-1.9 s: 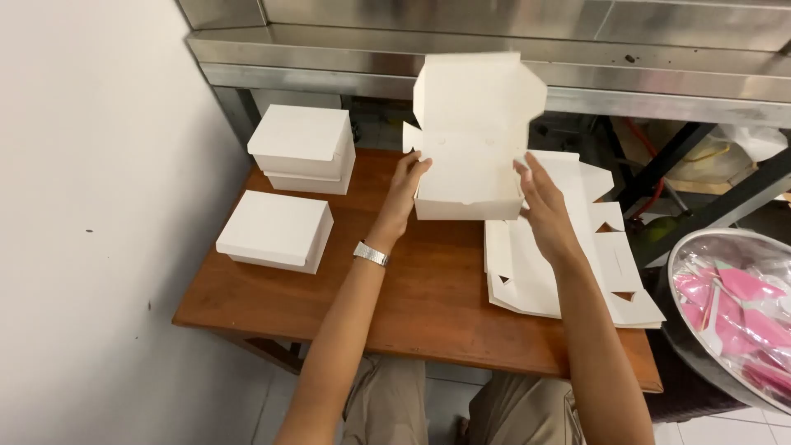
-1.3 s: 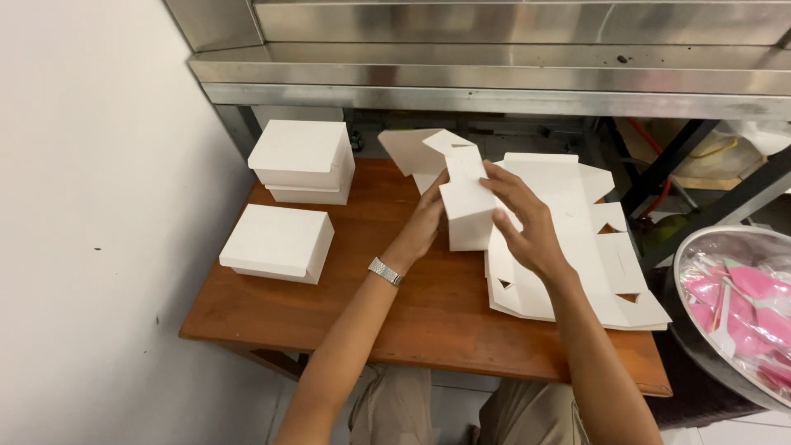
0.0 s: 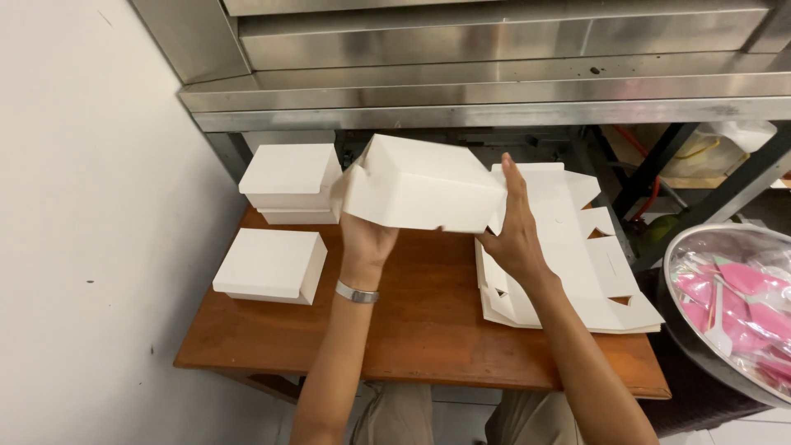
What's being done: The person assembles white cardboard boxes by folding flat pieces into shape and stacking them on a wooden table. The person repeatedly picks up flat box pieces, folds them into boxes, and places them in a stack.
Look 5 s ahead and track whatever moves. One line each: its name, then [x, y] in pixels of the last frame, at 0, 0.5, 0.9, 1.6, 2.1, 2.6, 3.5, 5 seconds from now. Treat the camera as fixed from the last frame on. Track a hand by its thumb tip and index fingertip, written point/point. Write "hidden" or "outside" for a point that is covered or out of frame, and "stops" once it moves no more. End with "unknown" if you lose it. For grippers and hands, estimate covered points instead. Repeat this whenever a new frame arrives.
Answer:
white cardboard box: [423, 185] [427, 190] [428, 210] [394, 226] [412, 221] [438, 179] [455, 240] [543, 242]
left hand: [353, 161]/[378, 153] [463, 221]/[468, 194] [485, 234]/[466, 183] [490, 227]/[452, 230] [483, 229]/[450, 224] [475, 245]/[463, 220] [492, 285]/[504, 229] [561, 281]/[540, 242]
right hand: [470, 216]/[507, 161] [452, 225]/[497, 178] [481, 214]/[489, 208] [504, 292]/[483, 209] [477, 303]/[447, 235] [562, 192]/[471, 178] [497, 217]/[489, 189] [545, 257]/[546, 235]

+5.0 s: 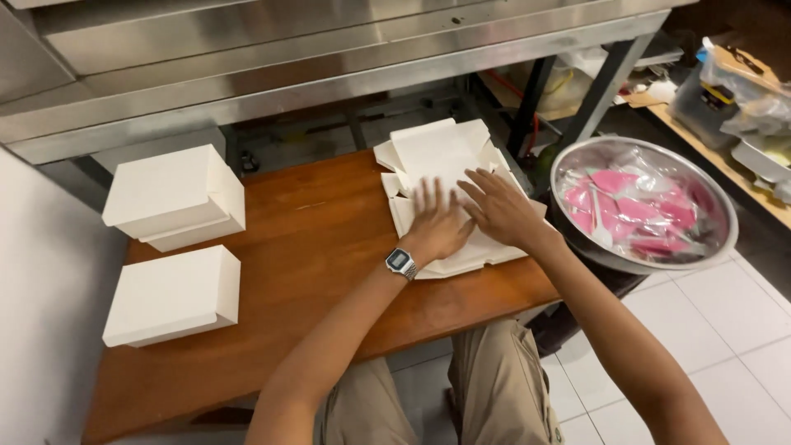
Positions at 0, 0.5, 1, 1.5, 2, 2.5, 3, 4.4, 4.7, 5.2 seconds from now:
white cardboard box: [173, 295] [173, 295] [173, 295] [173, 295] [173, 295] [173, 295] [173, 295] [323, 160] [355, 175] [348, 187]
left hand: [479, 222]/[453, 192] [447, 240]/[428, 211] [461, 201]/[429, 176] [431, 169]/[406, 154] [467, 245]/[448, 209] [465, 287]/[457, 239] [463, 271]/[444, 233] [332, 177]/[259, 154] [364, 184]/[311, 165] [359, 190]/[302, 176]
right hand: [460, 205]/[456, 185] [474, 224]/[476, 196] [458, 190]/[468, 169] [448, 162]/[452, 143] [486, 227]/[488, 200] [495, 239]/[503, 211] [496, 216]/[504, 188] [358, 189]/[360, 167] [381, 186]/[389, 174] [378, 195]/[379, 187]

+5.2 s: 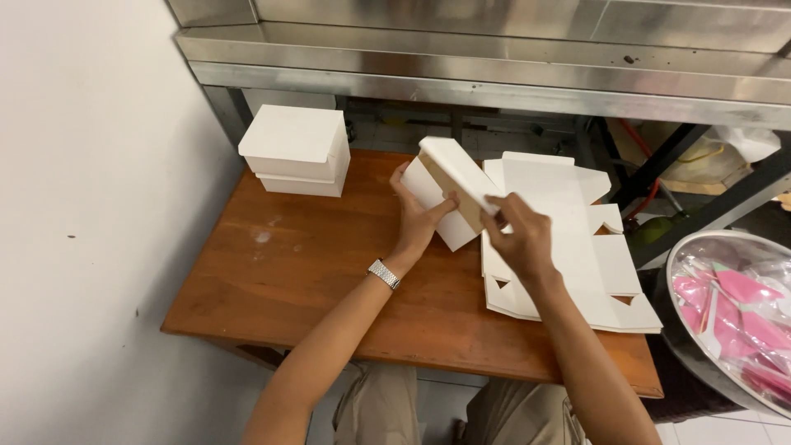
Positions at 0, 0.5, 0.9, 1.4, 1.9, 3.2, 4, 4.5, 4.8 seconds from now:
white cardboard box: [450, 192] [482, 180] [502, 175] [517, 182] [468, 166] [479, 210] [435, 202] [430, 193] [426, 199]
wrapped spoon with pink napkin: hidden [447, 193] [469, 184] [503, 198] [745, 220] [724, 295] stops
left hand: [465, 199]/[414, 167] [429, 195]/[403, 143] [474, 214]/[422, 156] [485, 216]/[432, 165] [458, 194]/[398, 161] [505, 259]/[499, 252] [478, 245]/[470, 219] [454, 209]/[436, 182] [467, 207]/[441, 172]
right hand: [479, 210]/[484, 203] [553, 204]/[545, 197] [481, 223]/[482, 205] [484, 202]/[492, 188] [720, 217]/[749, 206] [522, 191]/[523, 205] [470, 231]/[485, 197] [483, 208]/[503, 192] [478, 217]/[493, 206]

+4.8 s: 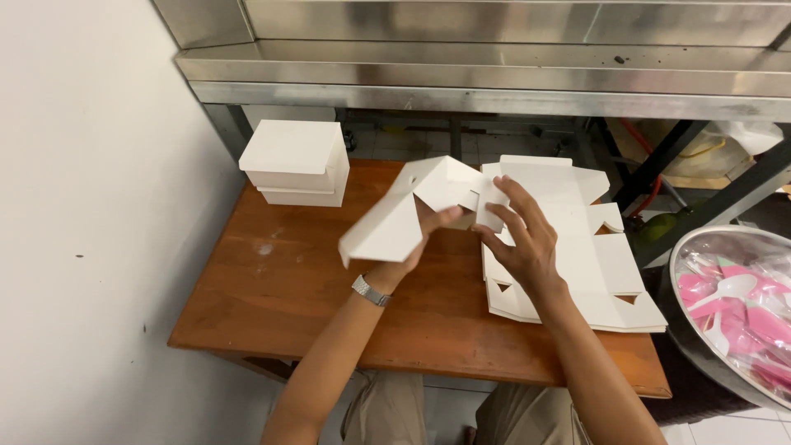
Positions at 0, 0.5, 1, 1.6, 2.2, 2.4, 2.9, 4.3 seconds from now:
white cardboard box: [423, 204] [427, 223] [403, 197] [456, 196] [426, 228] [424, 229] [429, 237] [543, 218]
left hand: [463, 211]/[436, 177] [456, 198]/[418, 177] [468, 207]/[416, 148] [474, 223]/[484, 180] [480, 221]/[459, 185] [461, 212]/[452, 184] [472, 235]/[460, 217] [501, 264]/[501, 266]
right hand: [474, 220]/[488, 209] [481, 215]/[480, 220] [537, 225]/[538, 158] [483, 224]/[487, 190] [478, 219]/[478, 223] [483, 218]/[482, 226] [459, 245]/[482, 218] [629, 246]/[663, 196]

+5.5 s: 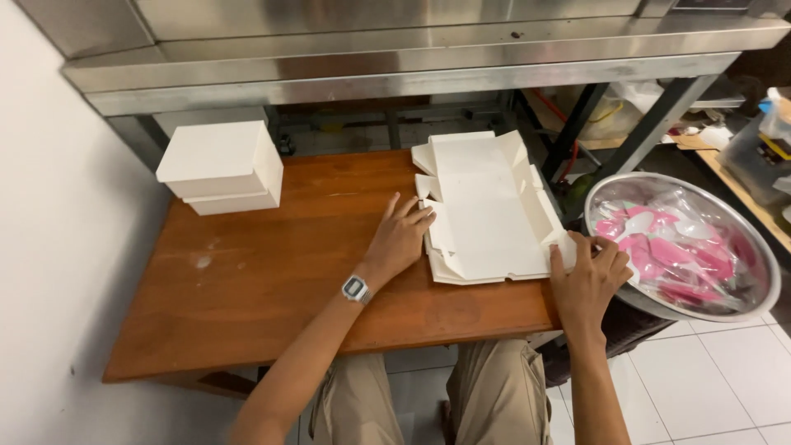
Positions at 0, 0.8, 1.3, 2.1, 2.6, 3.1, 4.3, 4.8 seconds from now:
white cardboard box: [218, 159] [218, 159] [218, 159] [218, 159] [218, 159] [218, 159] [406, 151] [395, 156]
left hand: [418, 232]/[434, 219] [487, 242]/[482, 216] [480, 200]/[459, 177] [479, 179]/[469, 152] [498, 261]/[481, 224] [303, 189]/[214, 147] [364, 166]/[368, 152] [388, 175]/[357, 155]
right hand: [558, 250]/[575, 236] [518, 228]/[518, 211] [486, 203]/[500, 180] [501, 174]/[505, 151] [514, 236]/[513, 212] [481, 228]/[480, 190] [421, 191]/[439, 157] [410, 207]/[432, 162]

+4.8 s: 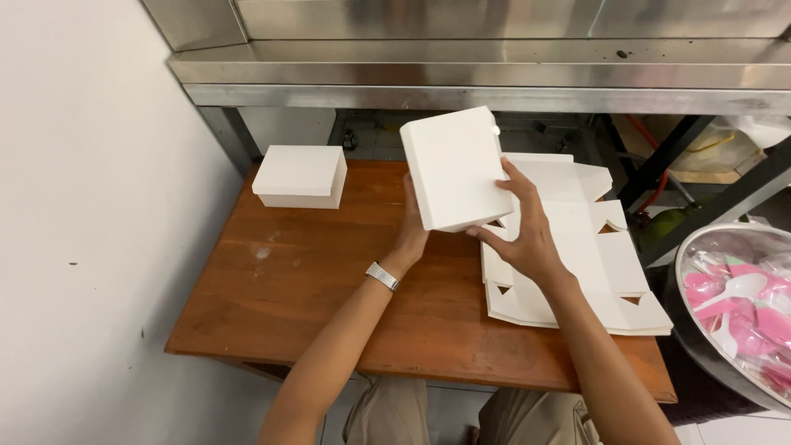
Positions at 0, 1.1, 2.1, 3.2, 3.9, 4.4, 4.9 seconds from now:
white cardboard box: [457, 169] [464, 167] [472, 172] [458, 163] [434, 223] [431, 224] [432, 213]
wrapped spoon with pink napkin: hidden [436, 165] [542, 177] hidden hidden hidden hidden
left hand: [448, 192]/[418, 164] [429, 189]/[393, 165] [446, 190]/[424, 186] [449, 180]/[420, 169] [440, 210]/[420, 205] [420, 214]/[437, 216] [466, 204]/[450, 201]
right hand: [466, 229]/[498, 185] [471, 225]/[487, 191] [554, 187]/[557, 176] [490, 217]/[527, 178] [486, 221]/[508, 192] [489, 222]/[492, 228] [463, 232]/[480, 211]

